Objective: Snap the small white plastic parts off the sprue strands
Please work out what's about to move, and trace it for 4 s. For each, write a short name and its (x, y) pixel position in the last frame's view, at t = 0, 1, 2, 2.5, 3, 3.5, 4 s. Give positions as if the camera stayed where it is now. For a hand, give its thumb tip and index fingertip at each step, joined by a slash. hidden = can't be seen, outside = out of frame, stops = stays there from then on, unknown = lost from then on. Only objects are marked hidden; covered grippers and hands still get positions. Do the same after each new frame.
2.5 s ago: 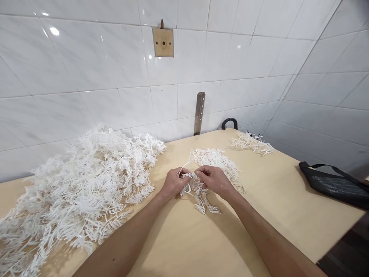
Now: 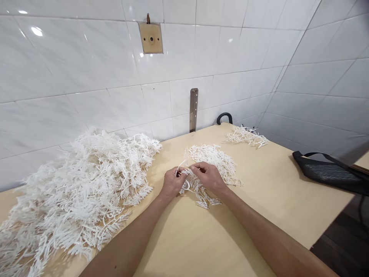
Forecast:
right hand: (193, 167)/(191, 170) (194, 172)/(191, 172) (193, 168)/(191, 169) (193, 172)/(190, 173) (191, 170)/(189, 173) (197, 163)/(198, 165) (191, 173)/(188, 175)

